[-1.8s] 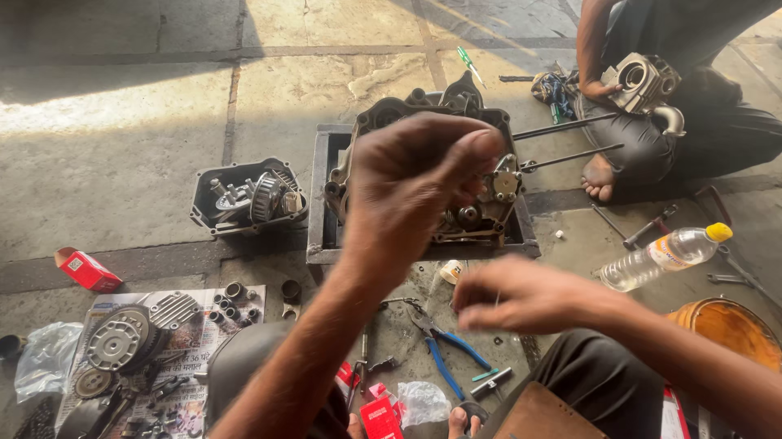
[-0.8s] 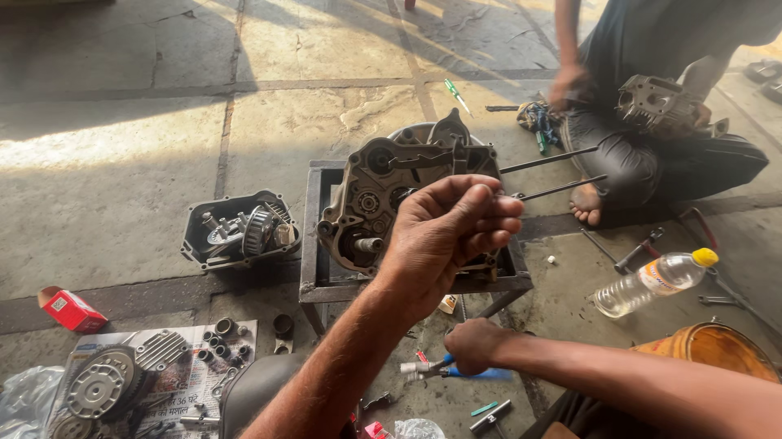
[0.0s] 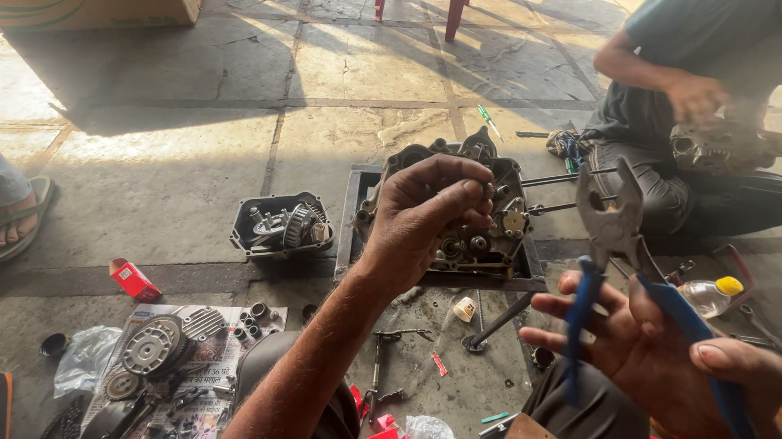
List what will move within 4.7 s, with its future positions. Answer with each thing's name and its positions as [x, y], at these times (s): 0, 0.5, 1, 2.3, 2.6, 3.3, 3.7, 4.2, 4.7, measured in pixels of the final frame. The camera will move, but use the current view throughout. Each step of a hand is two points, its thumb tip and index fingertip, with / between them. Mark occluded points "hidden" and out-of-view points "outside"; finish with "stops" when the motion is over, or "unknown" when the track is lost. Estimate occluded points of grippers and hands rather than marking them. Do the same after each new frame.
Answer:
blue-handled pliers: [629, 274] [600, 238] [619, 240] [635, 285] [635, 292] [644, 306] [632, 306] [626, 302] [615, 298]
small metal spring: [489, 190] [504, 213] [512, 235] [548, 260] [549, 270] [555, 282] [552, 284] [550, 284] [564, 285]
left hand: [471, 186]/[483, 176] [490, 219]/[497, 209] [501, 239]/[504, 229] [540, 261]/[546, 248] [537, 274]/[551, 260] [539, 272]/[552, 267] [543, 286]/[546, 283] [540, 286]/[545, 282] [557, 292]/[558, 287]
right hand: [693, 348]/[640, 329] [652, 304]/[629, 251] [701, 255]/[661, 219] [721, 342]/[701, 325] [724, 334]/[703, 326] [760, 361]/[671, 343] [709, 350]/[697, 340] [694, 335]/[677, 319] [687, 332]/[659, 290]

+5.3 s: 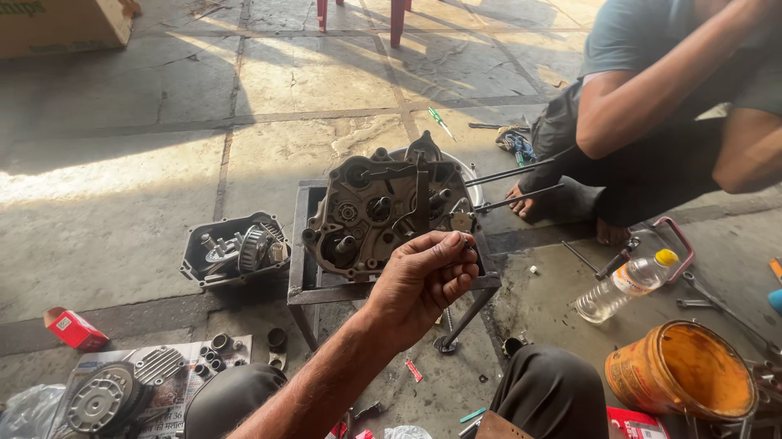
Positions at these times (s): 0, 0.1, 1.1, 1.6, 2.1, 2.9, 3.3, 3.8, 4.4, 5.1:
blue-handled pliers: hidden hidden [737, 298] [633, 272] [549, 275] [548, 289] [523, 291] [534, 287] [584, 325] hidden
small metal spring: [469, 239] [468, 239] [464, 223] [470, 220] [470, 220] [477, 233] [468, 218] [476, 217] [468, 239] [470, 218]
left hand: [451, 236]/[466, 243] [452, 238]/[465, 240] [449, 224]/[460, 223] [458, 222]/[467, 220] [454, 219]/[466, 223] [467, 235]/[473, 225] [461, 227]/[462, 212] [467, 226]/[471, 212] [458, 237]/[471, 232] [457, 222]/[463, 215]
right hand: [550, 378]/[544, 371] [547, 379]/[539, 369] outside/[772, 299] [653, 345]/[634, 319] [558, 324]/[574, 323] [560, 338]/[577, 337] [523, 339]/[537, 340] [533, 334]/[555, 340] [584, 348]/[596, 351] [595, 276]/[594, 261]

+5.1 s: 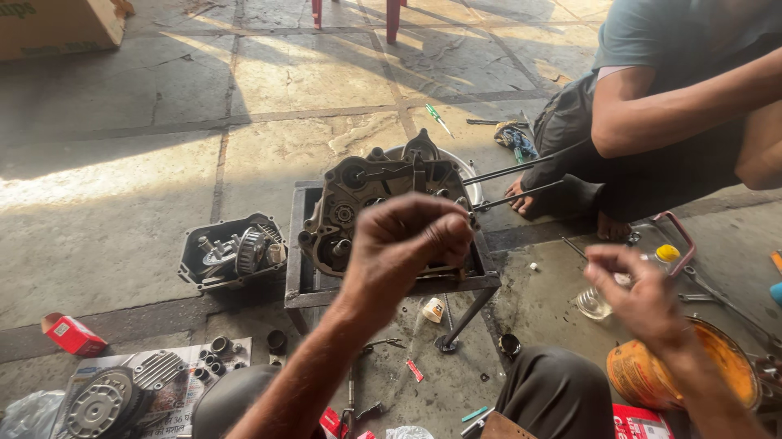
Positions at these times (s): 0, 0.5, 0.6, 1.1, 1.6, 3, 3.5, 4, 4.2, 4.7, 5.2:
small metal spring: [472, 221] [413, 154] [410, 155] [404, 156] [407, 156] [398, 156] [387, 149] [396, 170] [397, 171] [397, 167] [391, 148]
left hand: [459, 225]/[464, 218] [400, 148]/[404, 134] [389, 149]/[389, 127] [390, 150]/[374, 110] [392, 150]/[373, 111] [388, 163]/[389, 160] [379, 153]/[383, 152] [392, 184]/[389, 175] [390, 183]/[389, 175] [399, 182]/[388, 175] [383, 154]/[390, 150]
right hand: [595, 274]/[593, 260] [437, 145]/[420, 121] [427, 144]/[404, 129] [412, 155]/[404, 148] [417, 161]/[414, 159] [397, 154]/[395, 151] [394, 148]/[389, 146] [396, 166]/[404, 160] [399, 165]/[408, 160] [401, 164]/[404, 157] [389, 146]/[385, 142]

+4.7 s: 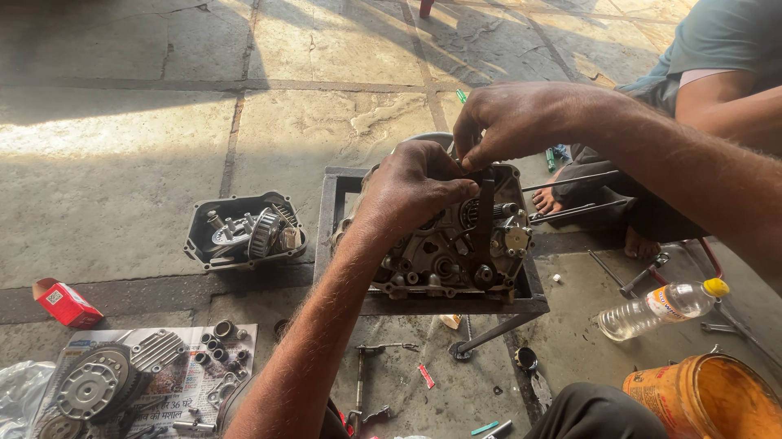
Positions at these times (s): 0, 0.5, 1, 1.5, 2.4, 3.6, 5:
small metal spring: [466, 172] [475, 153] [472, 151] [468, 163] hidden [469, 165] hidden
left hand: [474, 192]/[456, 181] [467, 160]/[468, 154] [466, 160]/[462, 152] [461, 181]/[462, 152] [454, 181]/[465, 170] [460, 181]/[470, 165] [462, 165]/[477, 166]
right hand: [469, 169]/[469, 160] [474, 152]/[468, 145] [482, 150]/[482, 160] [481, 165]/[488, 167] [476, 160]/[499, 164] [474, 159]/[490, 165] [488, 162]/[507, 163]

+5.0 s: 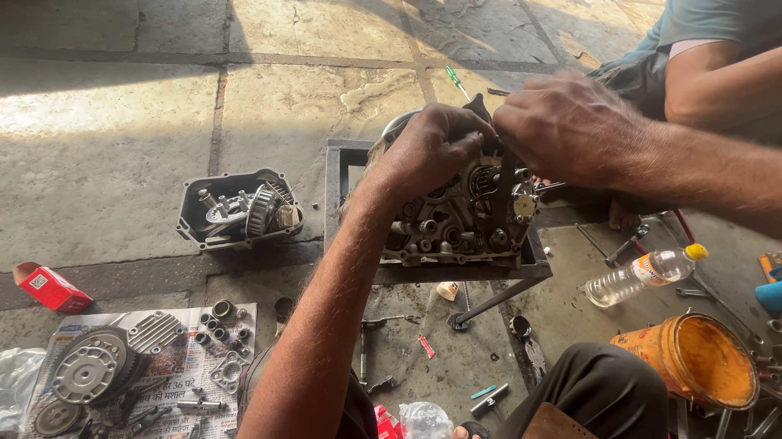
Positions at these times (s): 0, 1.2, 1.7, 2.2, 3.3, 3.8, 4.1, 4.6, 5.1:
left hand: [481, 136]/[494, 137] [501, 142]/[496, 135] [500, 139]/[496, 139] [505, 137]/[502, 130] [508, 138]/[489, 101] [503, 134]/[494, 93] [503, 136]/[487, 94] [499, 132]/[480, 87] [495, 133]/[478, 89]
right hand: [506, 133]/[524, 134] [505, 122]/[515, 126] [512, 119]/[511, 130] [520, 138]/[514, 137] [513, 136]/[507, 135] [510, 139]/[508, 141] [512, 136]/[507, 139] [514, 124]/[509, 141] [508, 123]/[496, 125]

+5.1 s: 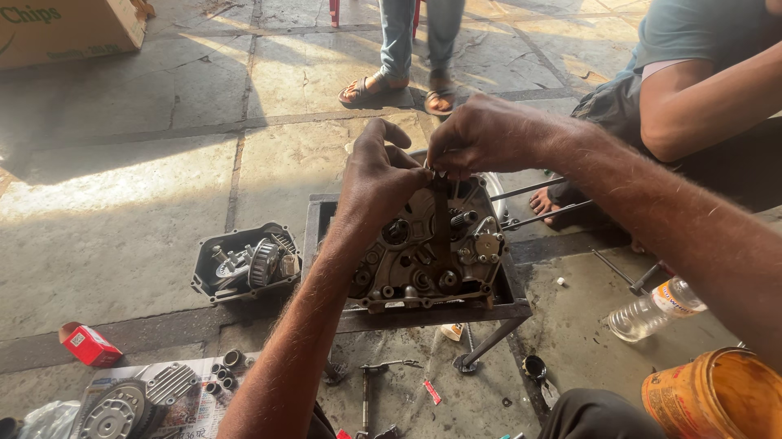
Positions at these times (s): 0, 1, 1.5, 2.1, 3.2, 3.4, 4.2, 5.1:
left hand: [425, 176]/[405, 139] [428, 167]/[413, 133] [436, 168]/[416, 142] [431, 169]/[421, 175] [456, 172]/[453, 172] [457, 178]/[455, 177] [456, 180]/[446, 187] [454, 164]/[451, 170]
right hand: [436, 165]/[430, 168] [441, 170]/[427, 167] [444, 160]/[441, 158] [435, 158]/[441, 180] [456, 164]/[463, 177] [461, 164]/[465, 179] [467, 169]/[469, 184] [488, 180]/[483, 190]

